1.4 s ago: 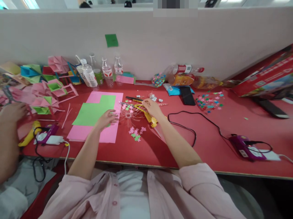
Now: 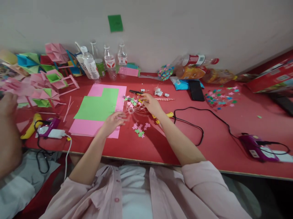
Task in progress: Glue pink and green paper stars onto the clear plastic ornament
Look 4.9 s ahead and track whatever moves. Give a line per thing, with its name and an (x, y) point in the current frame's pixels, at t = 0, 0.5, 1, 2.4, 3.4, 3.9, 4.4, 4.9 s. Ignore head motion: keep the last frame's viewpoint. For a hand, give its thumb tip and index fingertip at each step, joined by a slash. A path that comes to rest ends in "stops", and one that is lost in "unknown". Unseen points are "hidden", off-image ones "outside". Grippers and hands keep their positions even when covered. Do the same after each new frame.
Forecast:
yellow hot glue gun: (158, 118) (158, 118) (158, 118) (158, 118) (154, 114) (158, 118) (148, 133) (149, 129)
left hand: (125, 120)/(124, 114) (118, 117)/(119, 110) (138, 131)/(134, 136) (140, 128)/(140, 128) (140, 128)/(139, 130) (140, 127)/(140, 129) (142, 129)/(142, 134) (143, 130)/(146, 134)
right hand: (144, 102)/(140, 95) (151, 101)/(149, 95) (142, 131)/(142, 132) (144, 127)/(142, 129) (163, 117)/(156, 112) (153, 121)/(154, 119) (148, 129)/(145, 129) (147, 128)/(147, 128)

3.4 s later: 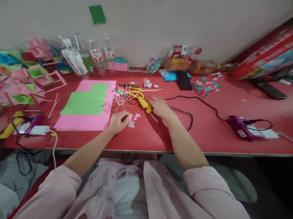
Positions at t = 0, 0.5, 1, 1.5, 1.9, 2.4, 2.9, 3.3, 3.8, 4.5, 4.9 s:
yellow hot glue gun: (145, 105) (146, 104) (137, 118) (138, 115) (144, 104) (146, 110) (145, 109) (146, 110) stops
green paper star: hidden hidden hidden hidden hidden (137, 112) (125, 104) (125, 103) stops
left hand: (129, 116)/(129, 118) (129, 115)/(130, 117) (131, 116)/(131, 122) (132, 118)/(135, 121) (134, 106)/(135, 112) (136, 114)/(136, 116) (123, 106)/(123, 110) stops
right hand: (153, 106)/(146, 102) (140, 106)/(142, 105) (136, 115)/(134, 116) (135, 114)/(136, 114) (137, 106)/(138, 105) (138, 111)/(138, 112) (139, 112)/(139, 115) (140, 113)/(141, 117) stops

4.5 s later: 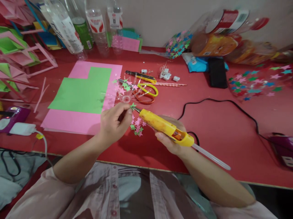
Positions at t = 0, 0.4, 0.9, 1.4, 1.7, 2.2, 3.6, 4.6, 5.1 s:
yellow hot glue gun: (165, 128) (165, 128) (165, 128) (163, 126) (176, 100) (158, 105) (159, 110) stops
green paper star: (133, 106) (133, 106) (133, 106) (133, 107) (131, 106) (139, 117) (127, 97) stops
left hand: (129, 111)/(130, 116) (129, 110)/(130, 116) (128, 109)/(130, 115) (127, 112)/(130, 117) (127, 108)/(127, 115) (136, 117)/(135, 124) (124, 100)/(126, 98) (124, 100)/(126, 99) (122, 98)/(124, 103)
right hand: (153, 131)/(158, 137) (152, 131)/(158, 135) (153, 131)/(158, 135) (150, 129)/(158, 134) (168, 111)/(174, 107) (168, 113)/(161, 104) (129, 95)/(133, 98) (129, 98)/(131, 99) (128, 99)/(130, 101)

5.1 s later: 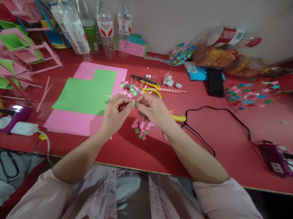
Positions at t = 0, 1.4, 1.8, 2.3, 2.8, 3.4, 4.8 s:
clear plastic ornament with stars: (131, 94) (132, 95) (132, 95) (133, 96) (133, 97) (134, 98) (136, 100)
left hand: (130, 103)/(131, 108) (131, 102)/(130, 106) (131, 102)/(130, 107) (130, 100)/(130, 105) (124, 97)/(124, 100) (128, 99)/(127, 91) (145, 131)/(145, 133)
right hand: (136, 104)/(138, 106) (136, 104)/(134, 107) (136, 105)/(135, 108) (137, 103)/(136, 104) (162, 95)/(160, 95) (150, 115)/(145, 114) (155, 126)/(153, 127)

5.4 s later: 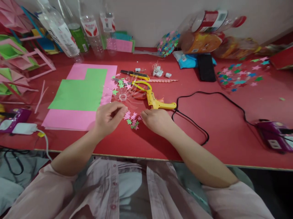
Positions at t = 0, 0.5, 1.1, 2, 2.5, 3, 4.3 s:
yellow hot glue gun: (154, 102) (154, 102) (154, 102) (152, 101) (161, 101) (153, 111) (153, 116)
pink paper star: hidden hidden (136, 114) (129, 107) (132, 110) (137, 113) (122, 101)
left hand: (125, 108)/(125, 113) (126, 108)/(126, 115) (136, 113)/(136, 120) (128, 108)/(130, 110) (131, 110)/(130, 116) (134, 115)/(134, 119) (120, 103)/(121, 109)
right hand: (145, 116)/(146, 119) (137, 121)/(140, 124) (140, 119)/(135, 118) (163, 106)/(159, 102) (150, 105)/(157, 104) (142, 113)/(143, 113) (140, 118)/(150, 125)

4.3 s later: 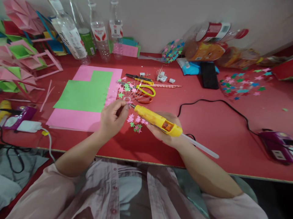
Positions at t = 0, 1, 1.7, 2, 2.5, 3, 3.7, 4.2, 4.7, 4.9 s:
yellow hot glue gun: (158, 120) (157, 120) (167, 100) (158, 108) (161, 110) stops
green paper star: (121, 96) (121, 96) (121, 96) (121, 96) (121, 96) (122, 96) (123, 95) (122, 99) (122, 101) (123, 101)
pink paper star: (128, 105) (129, 104) (135, 106) (141, 108) (145, 114) (144, 95) (138, 101) (140, 107) stops
left hand: (126, 106)/(127, 112) (126, 106)/(127, 112) (131, 108)/(132, 113) (138, 110)/(138, 116) (142, 115)/(140, 121) (134, 108)/(137, 100) (136, 104)/(139, 100) (135, 108)/(140, 105) (135, 108)/(142, 105) (136, 108)/(143, 105)
right hand: (145, 122)/(155, 130) (145, 122)/(154, 130) (167, 108)/(167, 105) (167, 111)/(159, 105) (148, 116)/(147, 118) (149, 95)/(149, 98) (143, 100)/(143, 102) (143, 104)/(142, 107) stops

